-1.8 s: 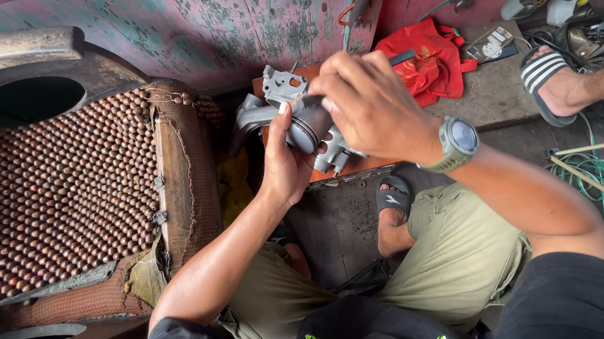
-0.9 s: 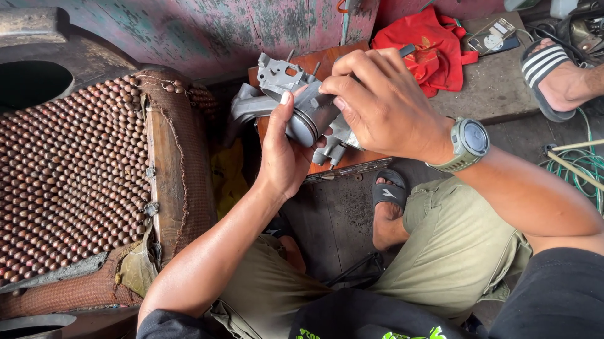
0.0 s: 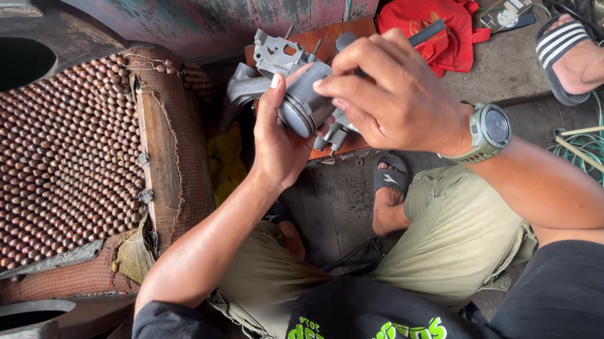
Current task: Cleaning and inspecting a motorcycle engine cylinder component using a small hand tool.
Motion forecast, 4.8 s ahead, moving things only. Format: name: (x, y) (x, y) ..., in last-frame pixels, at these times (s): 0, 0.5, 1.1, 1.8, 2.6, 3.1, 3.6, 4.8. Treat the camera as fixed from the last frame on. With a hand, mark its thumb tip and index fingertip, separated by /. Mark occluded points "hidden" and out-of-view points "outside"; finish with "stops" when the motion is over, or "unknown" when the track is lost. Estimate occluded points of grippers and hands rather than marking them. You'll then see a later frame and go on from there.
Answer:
grey metal piston: (306, 102) (306, 102) (309, 101) (311, 104) (312, 107) (314, 108) stops
flat dark metal hand tool: (415, 40) (418, 40) (424, 38) (429, 36) (409, 33) (409, 16) (400, 21) (393, 28)
left hand: (276, 75)/(317, 68) (276, 76)/(320, 71) (278, 75)/(321, 76) (281, 75)/(323, 77) (281, 75)/(326, 84) (284, 75)/(332, 86) (283, 77)/(325, 81) (286, 79)/(329, 90)
right hand: (335, 93)/(321, 84) (335, 98)/(329, 93) (341, 85)/(333, 86) (340, 88)/(330, 87) (334, 99)/(321, 104) (339, 86)/(326, 88) (337, 91)/(323, 94) (334, 93)/(318, 104)

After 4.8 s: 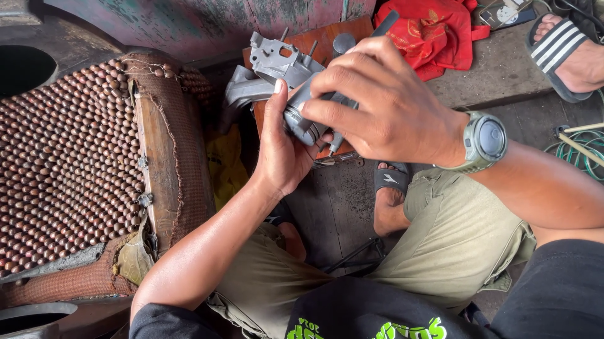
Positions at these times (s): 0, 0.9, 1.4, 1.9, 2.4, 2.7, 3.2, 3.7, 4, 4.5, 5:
flat dark metal hand tool: (381, 30) (396, 19) (387, 32) (402, 14) (398, 29) (406, 29) (404, 22) (409, 43) (419, 41) (409, 49) (415, 37)
left hand: (278, 82)/(322, 93) (276, 78)/(323, 83) (276, 83)/(321, 92) (272, 80)/(323, 81) (287, 93)/(314, 69) (276, 85)/(305, 73) (279, 84)/(312, 70) (282, 83)/(322, 73) (282, 85)/(324, 79) (281, 86)/(322, 69) (291, 97)/(311, 72)
right hand: (324, 96)/(308, 107) (327, 87)/(314, 88) (327, 104)/(307, 107) (332, 83)/(312, 83) (331, 95)/(308, 101) (328, 98)/(311, 99) (323, 87)/(306, 83) (326, 93)/(305, 89) (328, 81)/(309, 74) (323, 97)/(301, 95) (329, 86)/(308, 81)

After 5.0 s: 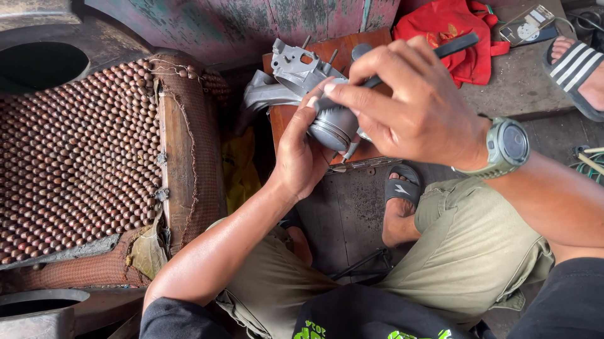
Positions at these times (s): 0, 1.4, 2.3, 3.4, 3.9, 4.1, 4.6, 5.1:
flat dark metal hand tool: (442, 50) (428, 67) (440, 52) (432, 76) (437, 65) (428, 79) (439, 72) (433, 77)
left hand: (314, 102)/(334, 79) (306, 93)/(341, 89) (306, 92)/(341, 88) (315, 102)/(337, 80) (312, 94)/(336, 81) (313, 94)/(336, 83) (309, 92)/(340, 91) (311, 92)/(337, 101)
right hand: (353, 94)/(333, 87) (348, 115)/(322, 112) (353, 102)/(333, 99) (347, 114)/(320, 106) (350, 99)/(330, 96) (341, 117)/(322, 114) (352, 101)/(334, 95) (338, 112)/(325, 104)

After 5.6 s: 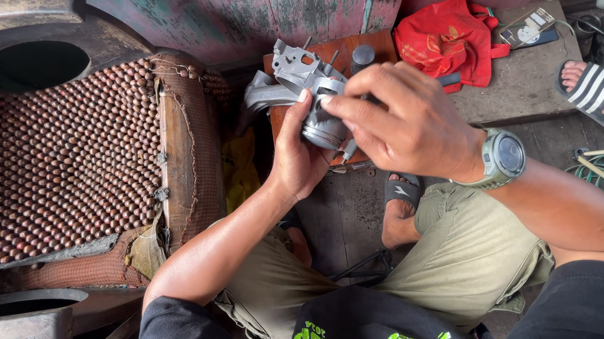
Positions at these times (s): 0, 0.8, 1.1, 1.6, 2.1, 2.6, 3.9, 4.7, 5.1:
left hand: (308, 93)/(330, 97) (305, 89)/(336, 110) (307, 90)/(335, 109) (304, 89)/(338, 102) (304, 89)/(333, 101) (303, 91)/(335, 99) (305, 92)/(336, 99) (305, 92)/(333, 108) (304, 92)/(335, 104)
right hand: (346, 110)/(329, 101) (341, 116)/(325, 108) (341, 119)/(323, 110) (350, 108)/(328, 99) (342, 116)/(325, 112) (347, 108)/(325, 101) (350, 110)/(328, 100) (341, 124)/(326, 119) (345, 120)/(326, 111)

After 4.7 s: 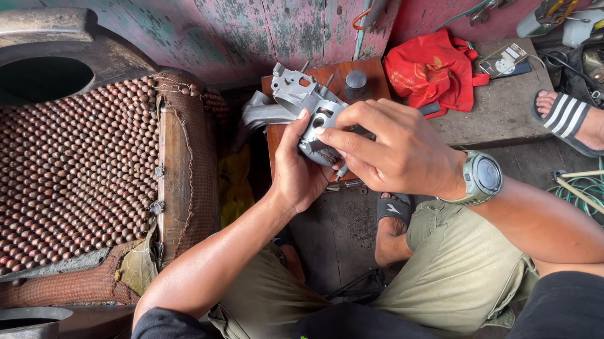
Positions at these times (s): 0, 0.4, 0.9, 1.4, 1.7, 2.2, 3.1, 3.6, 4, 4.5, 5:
flat dark metal hand tool: (427, 110) (430, 105) (442, 96) (427, 104) (431, 99) (427, 99) (430, 101) (430, 102) (435, 100) (433, 107) (431, 108)
right hand: (340, 140)/(326, 134) (344, 137)/(327, 128) (357, 117)/(338, 108) (344, 138)/(329, 130) (347, 129)/(327, 121) (344, 131)/(328, 125) (346, 134)/(328, 125) (344, 134)/(327, 126) (348, 126)/(329, 120) (344, 141)/(328, 130) (340, 143)/(325, 135)

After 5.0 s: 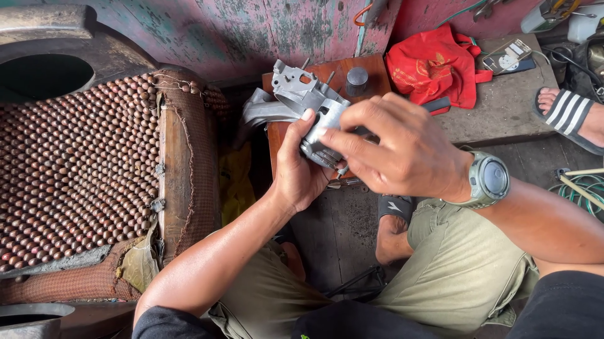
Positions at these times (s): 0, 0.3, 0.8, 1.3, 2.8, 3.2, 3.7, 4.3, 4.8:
left hand: (311, 110)/(334, 128) (314, 114)/(336, 130) (310, 115)/(341, 125) (308, 112)/(333, 126) (306, 112)/(331, 125) (311, 113)/(334, 122) (308, 113)/(332, 121) (311, 113)/(338, 123) (305, 113)/(345, 106)
right hand: (340, 141)/(324, 133) (339, 147)/(321, 139) (350, 124)/(332, 116) (340, 145)/(323, 138) (339, 139)/(321, 128) (346, 128)/(327, 120) (342, 135)/(325, 125) (351, 120)/(330, 113) (339, 146)/(319, 138)

